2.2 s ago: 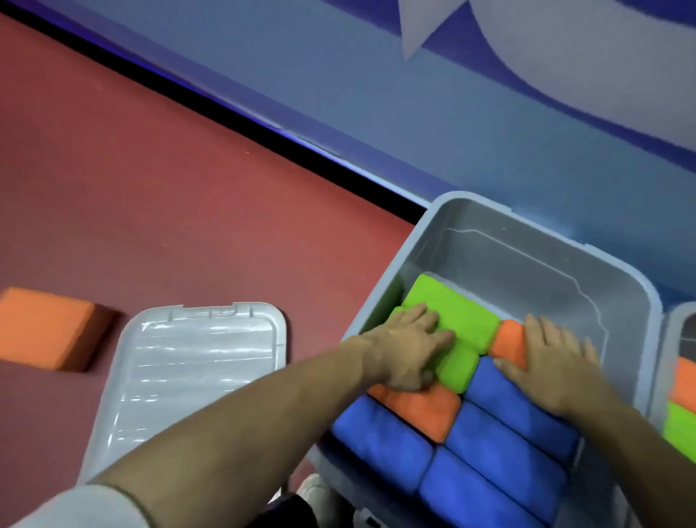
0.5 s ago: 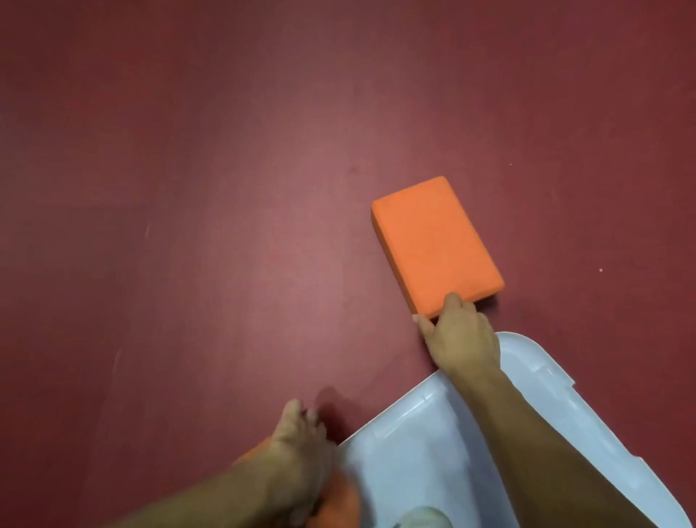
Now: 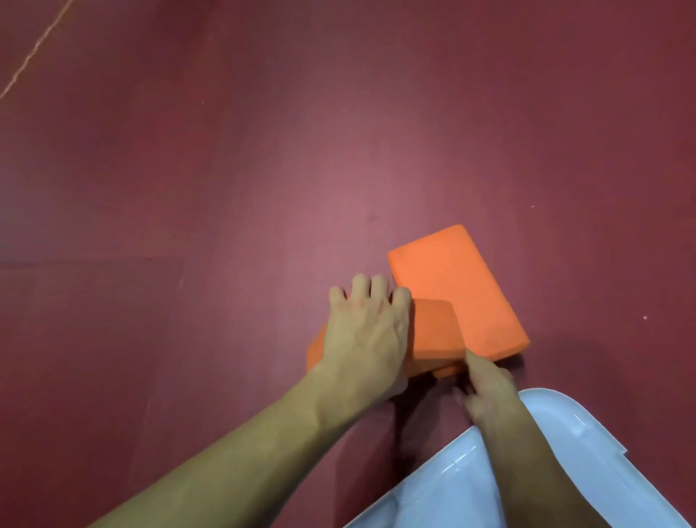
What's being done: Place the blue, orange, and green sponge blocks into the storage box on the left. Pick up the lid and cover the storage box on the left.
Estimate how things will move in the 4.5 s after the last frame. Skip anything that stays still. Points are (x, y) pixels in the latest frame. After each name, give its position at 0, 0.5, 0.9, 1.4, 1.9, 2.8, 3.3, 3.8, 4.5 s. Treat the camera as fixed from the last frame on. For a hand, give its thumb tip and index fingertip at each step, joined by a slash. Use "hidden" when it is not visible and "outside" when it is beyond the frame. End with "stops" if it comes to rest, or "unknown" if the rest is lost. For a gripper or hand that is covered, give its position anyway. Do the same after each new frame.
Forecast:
orange sponge block: (461, 294) (593, 429) hidden hidden hidden hidden hidden hidden hidden
orange sponge block: (391, 340) (439, 414) hidden hidden hidden hidden hidden hidden hidden
white plastic box lid: (517, 479) (517, 479) (517, 479) (517, 479) (517, 479) (517, 479) (517, 479) (449, 494) hidden
left hand: (393, 365)/(395, 310) (428, 429)/(456, 350) unknown
right hand: (445, 341)/(459, 348) outside unknown

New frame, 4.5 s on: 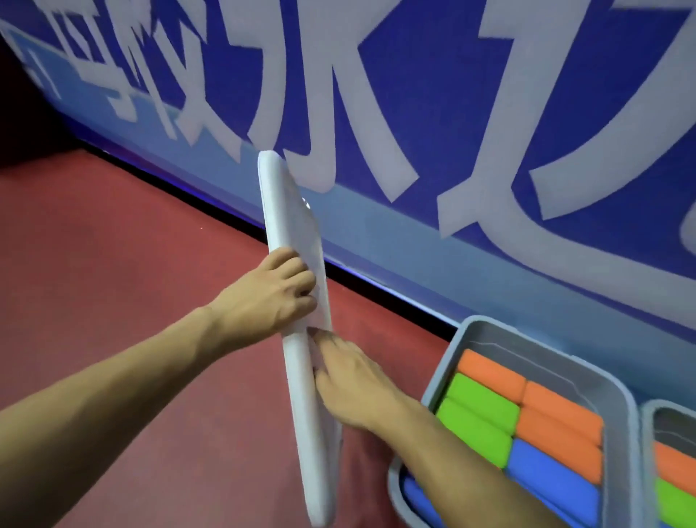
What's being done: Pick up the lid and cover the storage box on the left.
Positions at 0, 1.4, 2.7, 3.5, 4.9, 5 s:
white plastic box lid: (304, 337) (473, 459) (517, 451) (486, 460) (492, 447) (491, 441)
left hand: (301, 290)/(294, 304) (475, 387)/(456, 360) (532, 350)/(525, 339) (527, 410)/(523, 383) outside outside
right hand: (318, 363)/(307, 329) (567, 461)/(583, 456) (532, 352)/(548, 354) (525, 406)/(529, 380) outside outside

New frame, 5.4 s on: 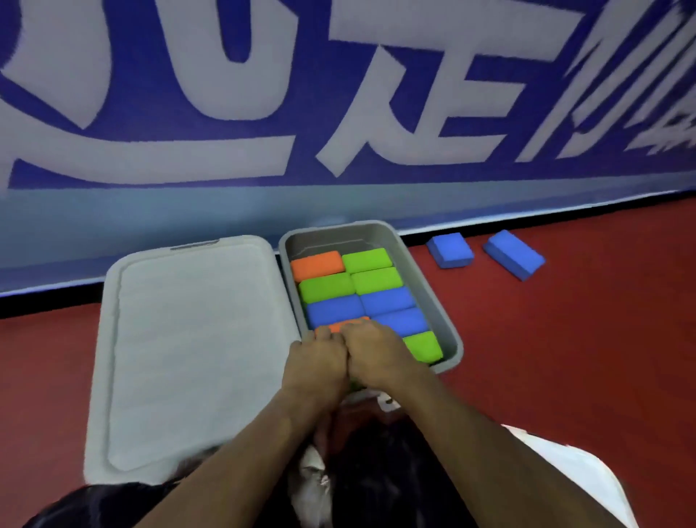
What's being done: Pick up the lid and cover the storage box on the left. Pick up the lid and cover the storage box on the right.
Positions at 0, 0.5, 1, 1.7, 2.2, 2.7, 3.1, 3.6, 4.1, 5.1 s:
white plastic box lid: (576, 479) (576, 479) (576, 479) (586, 466) (579, 259) (422, 220) (366, 273) (352, 269) (351, 274) (349, 274)
left hand: (343, 360)/(338, 337) (526, 445)/(519, 418) (468, 484)/(460, 452) (508, 449)/(503, 419) (518, 282)/(521, 219) (406, 222)/(392, 182) (356, 272)/(344, 251) (328, 234)/(315, 220) (321, 236)/(310, 230) (324, 241)/(320, 227)
right hand: (345, 347)/(342, 341) (524, 433)/(521, 430) (477, 499)/(471, 477) (536, 447)/(531, 431) (545, 246)/(552, 230) (437, 165)/(438, 121) (409, 255)/(401, 246) (342, 231)/(345, 219) (329, 235)/(337, 227) (329, 239)/(332, 232)

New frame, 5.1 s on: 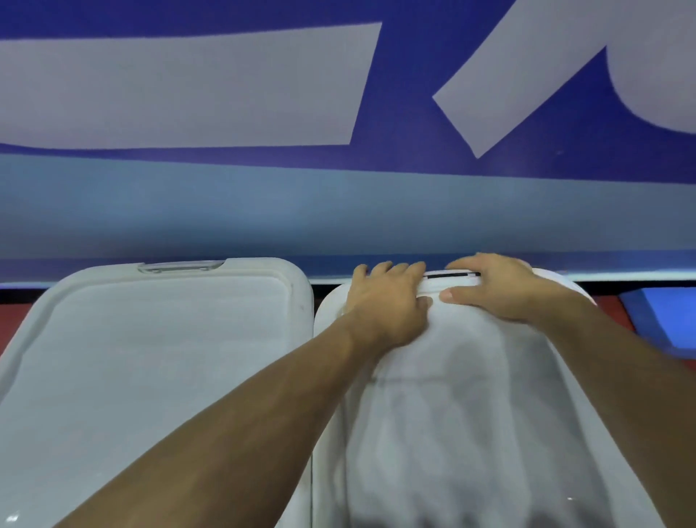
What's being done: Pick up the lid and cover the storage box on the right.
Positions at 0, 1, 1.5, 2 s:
white plastic box lid: (473, 408) outside outside (546, 513)
left hand: (425, 294)/(422, 259) outside outside outside
right hand: (437, 291)/(445, 270) outside outside outside

